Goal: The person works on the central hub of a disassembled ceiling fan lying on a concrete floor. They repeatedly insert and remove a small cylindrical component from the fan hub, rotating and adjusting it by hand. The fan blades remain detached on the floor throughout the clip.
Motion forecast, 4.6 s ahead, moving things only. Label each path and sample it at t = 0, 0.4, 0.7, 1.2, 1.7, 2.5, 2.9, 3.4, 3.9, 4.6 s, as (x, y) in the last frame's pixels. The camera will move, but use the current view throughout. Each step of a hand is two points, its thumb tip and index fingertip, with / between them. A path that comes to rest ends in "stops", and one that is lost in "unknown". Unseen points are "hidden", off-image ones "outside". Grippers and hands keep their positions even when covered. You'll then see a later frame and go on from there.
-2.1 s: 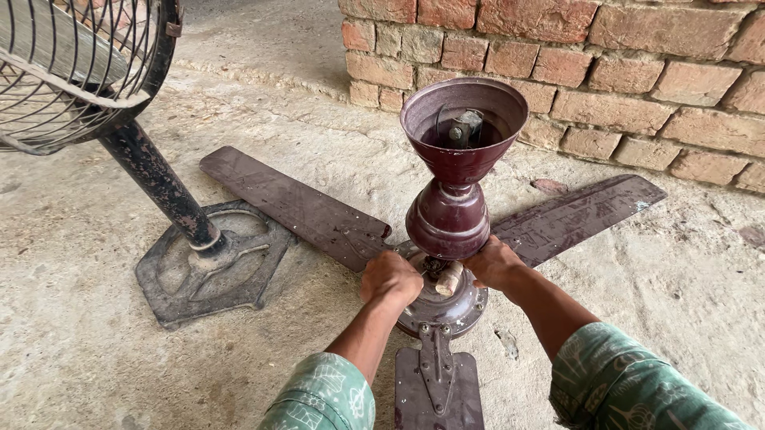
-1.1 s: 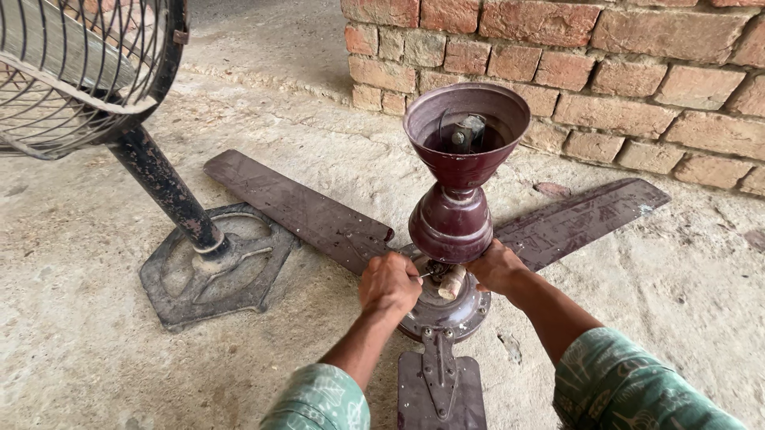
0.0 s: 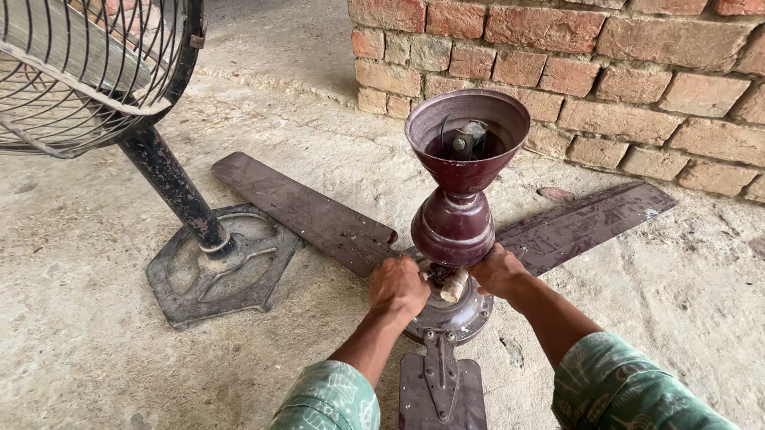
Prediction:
thin metal screwdriver: (426, 277) (426, 278) (426, 278) (426, 279) (430, 285) (439, 282) (441, 278) (436, 280) (435, 278) hidden
right hand: (460, 261)/(463, 259) (458, 261)/(461, 259) (456, 260)/(457, 258) (457, 259)/(456, 254) (462, 262)/(459, 256) (458, 260)/(459, 255) (478, 239)/(467, 236) (457, 262)/(459, 254) (461, 256)/(459, 248) (456, 259)/(464, 244)

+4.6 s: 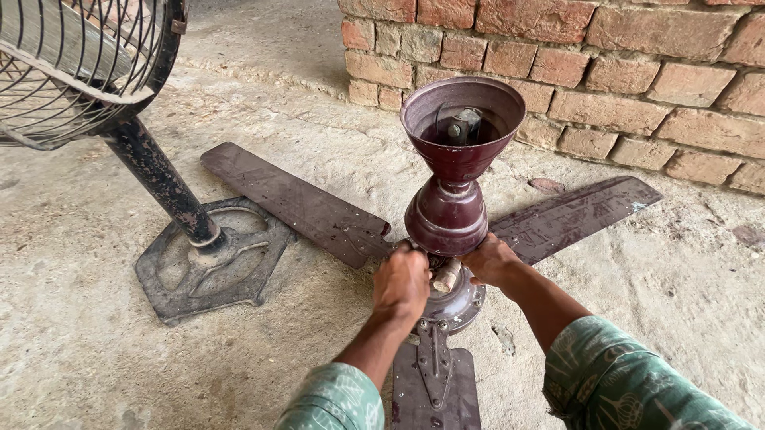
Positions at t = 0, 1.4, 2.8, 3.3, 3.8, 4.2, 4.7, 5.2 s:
left hand: (415, 270)/(420, 272) (421, 273)/(421, 274) (425, 278)/(423, 277) (428, 279)/(425, 277) (422, 281)/(422, 278) (422, 279)/(422, 276) (426, 278)/(425, 275) (414, 282)/(412, 282)

